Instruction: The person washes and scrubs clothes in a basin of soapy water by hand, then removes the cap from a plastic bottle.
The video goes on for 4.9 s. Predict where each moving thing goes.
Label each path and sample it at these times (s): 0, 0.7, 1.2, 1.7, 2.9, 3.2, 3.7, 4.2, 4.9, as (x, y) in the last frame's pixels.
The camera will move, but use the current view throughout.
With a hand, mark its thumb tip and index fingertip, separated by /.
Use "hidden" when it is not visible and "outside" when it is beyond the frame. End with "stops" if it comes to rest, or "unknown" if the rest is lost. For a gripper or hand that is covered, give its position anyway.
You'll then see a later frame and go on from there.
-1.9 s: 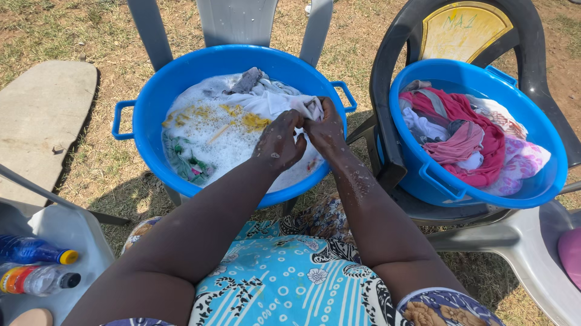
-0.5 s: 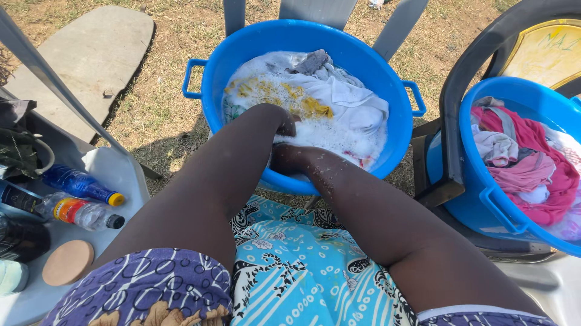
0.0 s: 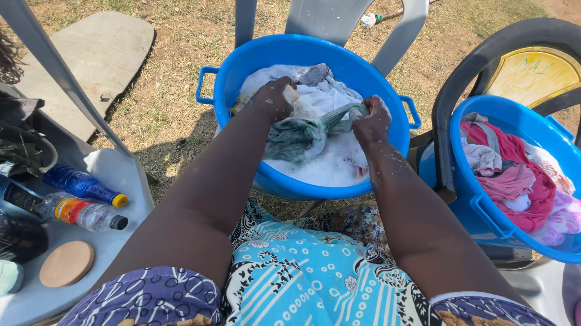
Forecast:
grey underwear: (313, 74) (313, 74) (313, 74) (315, 76) (334, 106) (354, 129) (306, 105) (325, 93) (335, 92)
bar of soap: (290, 94) (297, 146) (304, 113) (313, 147) (306, 142) stops
green patterned garment: (307, 134) (321, 141) (322, 147) (338, 153) stops
left hand: (287, 109)/(294, 89) (283, 154)/(293, 147) (293, 134)/(302, 117) (302, 157)/(311, 146) (358, 91)/(351, 90) (376, 110)/(368, 113) (298, 87)/(290, 86) (323, 86)/(321, 86) (309, 110)/(299, 106)
right hand: (352, 110)/(360, 103) (348, 162)/(337, 145) (328, 171)/(312, 145) (311, 92)/(314, 76) (342, 83)/(332, 84) (343, 77)/(339, 79) (344, 82)/(341, 82) (376, 65)/(363, 61) (392, 81)/(382, 75)

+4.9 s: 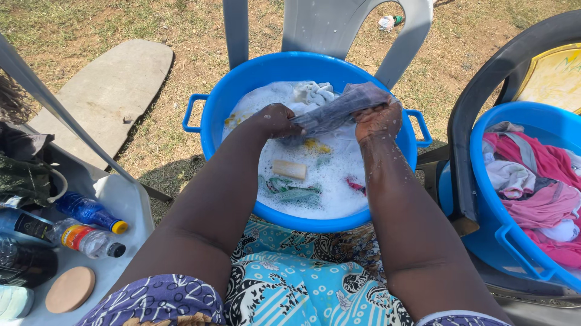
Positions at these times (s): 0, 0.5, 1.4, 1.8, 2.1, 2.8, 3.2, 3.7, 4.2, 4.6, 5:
grey underwear: (336, 110) (341, 115) (317, 120) (361, 115) (338, 117) (331, 131) (316, 120) (316, 124) (316, 114) (328, 149) (329, 161)
left hand: (301, 133)/(292, 130) (386, 152)/(377, 143) (295, 114)/(284, 109) (372, 117)/(359, 131) (380, 122)/(371, 130) (320, 106)/(314, 124) (305, 71)/(311, 75) (322, 83)/(323, 78) (309, 67)/(294, 81) (354, 99)/(351, 108) (370, 122)/(359, 129)
right hand: (391, 97)/(379, 92) (357, 94)/(341, 89) (356, 98)/(349, 104) (351, 92)/(336, 95) (365, 95)/(351, 94) (357, 96)/(342, 107) (340, 106)/(336, 112) (339, 104)/(335, 112) (344, 98)/(342, 102) (347, 93)/(343, 98) (360, 95)/(346, 96)

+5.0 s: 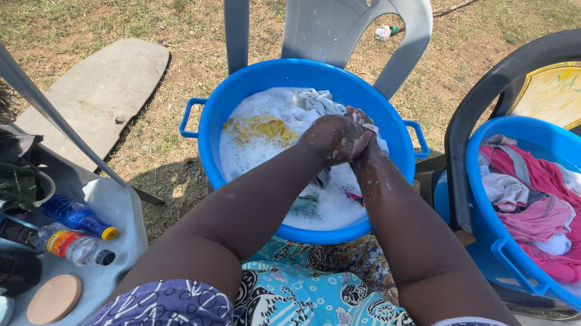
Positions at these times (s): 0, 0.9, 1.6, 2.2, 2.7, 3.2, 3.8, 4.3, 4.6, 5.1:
grey underwear: (325, 172) (302, 117) (361, 155) (321, 144) (348, 141) (326, 158) (329, 144) (303, 144) (306, 142) (309, 151)
left hand: (367, 134)/(355, 141) (310, 88)/(304, 76) (369, 132)/(360, 131) (328, 115)/(319, 125) (380, 156)/(365, 149) (349, 121)/(342, 124) (309, 162)/(312, 153) (249, 109)/(251, 102) (238, 100)/(238, 101) (254, 126)/(257, 117)
right hand: (356, 107)/(342, 107) (325, 113)/(319, 122) (359, 102)/(344, 109) (353, 102)/(349, 118) (351, 109)/(344, 101) (342, 116)/(325, 117) (361, 131)/(347, 115) (356, 155)/(357, 148) (385, 143)/(389, 139) (366, 172)/(364, 159)

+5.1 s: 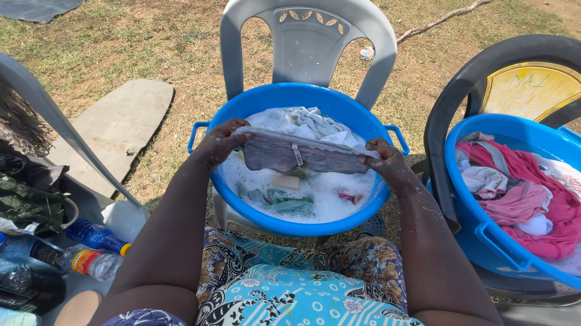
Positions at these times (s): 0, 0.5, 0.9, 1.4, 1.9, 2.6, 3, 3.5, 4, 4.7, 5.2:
grey underwear: (301, 152) (323, 154) (320, 147) (300, 143) (322, 140) (309, 127) (321, 140) (307, 139) (310, 142) (302, 138) (296, 148)
left hand: (252, 133)/(255, 127) (338, 130)/(333, 134) (311, 109)/(304, 123) (283, 87)/(277, 93) (338, 121)/(334, 128) (301, 105)/(296, 104) (336, 115)/(333, 120) (294, 120)/(288, 114) (293, 156)/(291, 149) (313, 128)/(312, 118) (307, 119)/(302, 119)
right hand: (353, 166)/(351, 156) (335, 121)/(328, 131) (343, 118)/(329, 120) (306, 145)/(304, 142) (330, 120)/(317, 121) (326, 126)/(319, 123) (326, 118)/(314, 125) (317, 131)/(328, 130) (314, 153)/(314, 144) (325, 115)/(302, 132) (286, 155)/(283, 156)

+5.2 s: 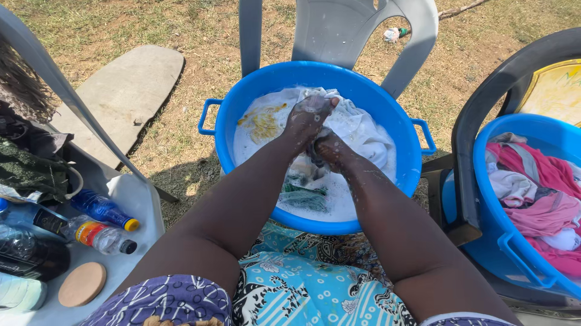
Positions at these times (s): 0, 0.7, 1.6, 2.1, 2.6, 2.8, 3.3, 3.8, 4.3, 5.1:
grey underwear: (315, 136) (345, 140) (508, 193) stops
bar of soap: hidden hidden hidden hidden (295, 131) (281, 120) (285, 129) (282, 129) (283, 127) (278, 121)
green patterned garment: (303, 196) (303, 196) (303, 196) (303, 196) (303, 196) (285, 185) (341, 159) (338, 160) (319, 192) (322, 191)
yellow garment: (262, 122) (262, 122) (262, 122) (262, 122) (262, 122) (262, 122) (262, 122) (262, 122) (262, 122) (327, 135)
left hand: (332, 106)/(325, 105) (340, 119)/(324, 119) (325, 156)/(325, 143) (296, 188)/(304, 177) (294, 150)/(297, 129) (286, 136)/(281, 115) (289, 142)/(282, 121) (281, 145)/(277, 119) (284, 141)/(276, 117) (283, 134)/(271, 115)
right hand: (304, 143)/(301, 144) (342, 145)/(347, 135) (395, 153)/(399, 149) (347, 196)/(343, 182) (307, 185)/(315, 166) (293, 197)/(287, 175) (385, 114)/(392, 105) (372, 114)/(371, 116) (306, 194)/(314, 195) (403, 109)/(389, 106)

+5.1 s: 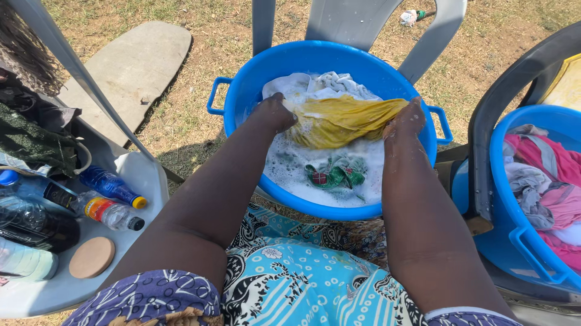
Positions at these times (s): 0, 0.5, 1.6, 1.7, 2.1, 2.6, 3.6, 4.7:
bar of soap: (290, 106) (282, 92) hidden hidden (336, 102) (305, 80) (319, 77) hidden
yellow garment: (340, 121) (329, 123) (313, 104) (316, 107) (348, 119) (320, 133) (317, 150) (316, 131)
left hand: (294, 120)/(282, 99) (292, 102)/(274, 85) (307, 81)/(323, 97) (314, 83)/(334, 100) (350, 110)/(337, 91) (322, 77)/(326, 84) (324, 94)/(318, 70) (307, 82)/(307, 81)
right hand: (421, 98)/(405, 94) (293, 157)/(291, 122) (319, 102)/(322, 98) (326, 110)/(331, 103) (365, 95)/(340, 108) (338, 112)/(332, 104) (329, 108)/(327, 116) (329, 127)/(334, 123)

